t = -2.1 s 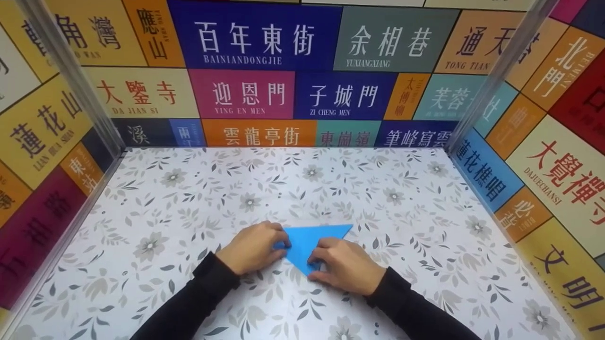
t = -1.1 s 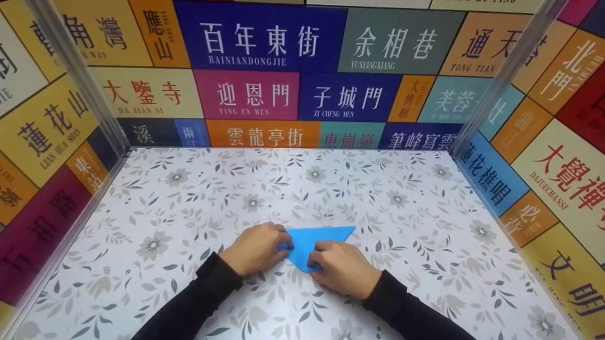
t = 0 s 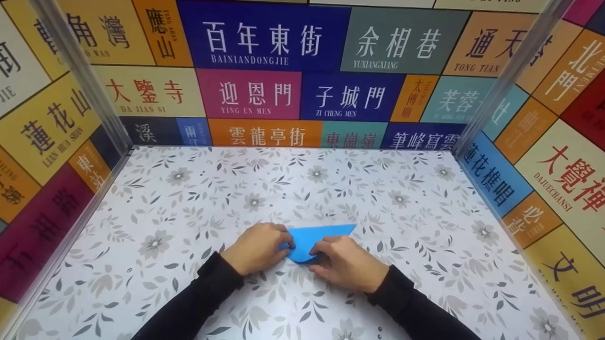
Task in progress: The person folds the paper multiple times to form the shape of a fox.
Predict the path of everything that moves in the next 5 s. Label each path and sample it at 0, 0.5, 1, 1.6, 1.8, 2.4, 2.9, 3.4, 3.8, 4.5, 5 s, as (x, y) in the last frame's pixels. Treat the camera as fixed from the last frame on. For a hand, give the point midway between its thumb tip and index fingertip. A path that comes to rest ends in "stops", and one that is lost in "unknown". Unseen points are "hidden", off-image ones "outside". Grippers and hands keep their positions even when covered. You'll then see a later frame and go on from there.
right hand: (318, 259) (320, 251) (320, 246) (321, 242) (321, 240) (317, 233) (314, 226) stops

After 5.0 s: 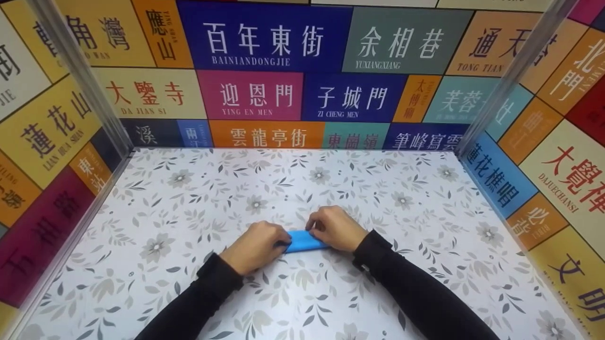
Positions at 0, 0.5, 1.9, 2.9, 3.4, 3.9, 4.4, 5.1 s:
left hand: (294, 239) (294, 240) (297, 237) (312, 243) (313, 244) (310, 245) (305, 246) (291, 248)

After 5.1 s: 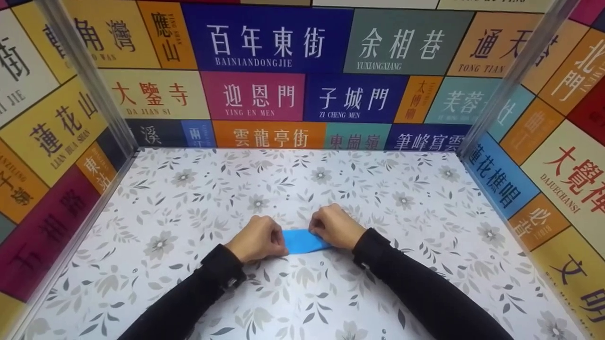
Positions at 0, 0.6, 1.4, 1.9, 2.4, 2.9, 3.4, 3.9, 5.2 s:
left hand: (292, 246) (292, 246) (307, 245) stops
right hand: (317, 226) (318, 226) (318, 225) (318, 226) (319, 224) (316, 242) (315, 245) (318, 244) (337, 244)

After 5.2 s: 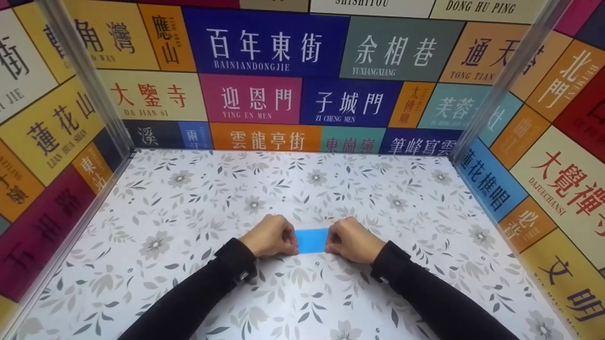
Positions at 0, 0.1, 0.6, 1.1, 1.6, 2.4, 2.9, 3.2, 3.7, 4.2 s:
left hand: (302, 245) (302, 245) (303, 246) (303, 246) (304, 244) (312, 237) stops
right hand: (332, 244) (335, 244) (343, 243) (342, 243) (342, 243) (343, 243) (343, 233) (341, 223) (341, 226) (336, 231)

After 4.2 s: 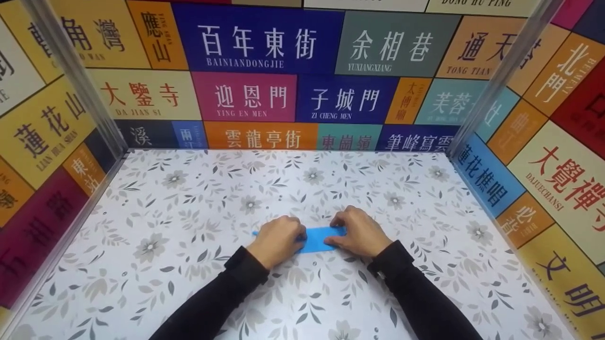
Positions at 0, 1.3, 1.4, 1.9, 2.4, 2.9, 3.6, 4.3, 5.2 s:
right hand: (334, 230) (340, 225) (339, 227) (330, 237) (325, 247) (324, 251) (323, 256) stops

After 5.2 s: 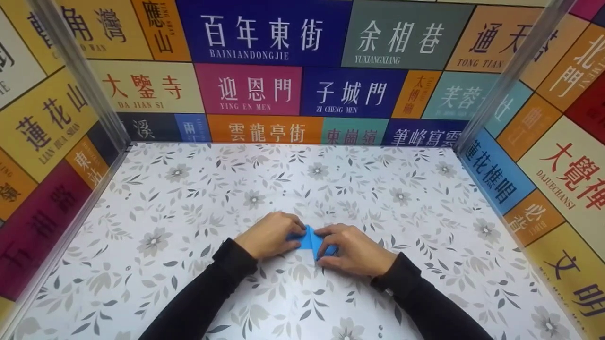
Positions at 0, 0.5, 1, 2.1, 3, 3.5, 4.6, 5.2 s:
right hand: (326, 256) (323, 236) (325, 233) (324, 232) (323, 233) (323, 233) (324, 232) (323, 224)

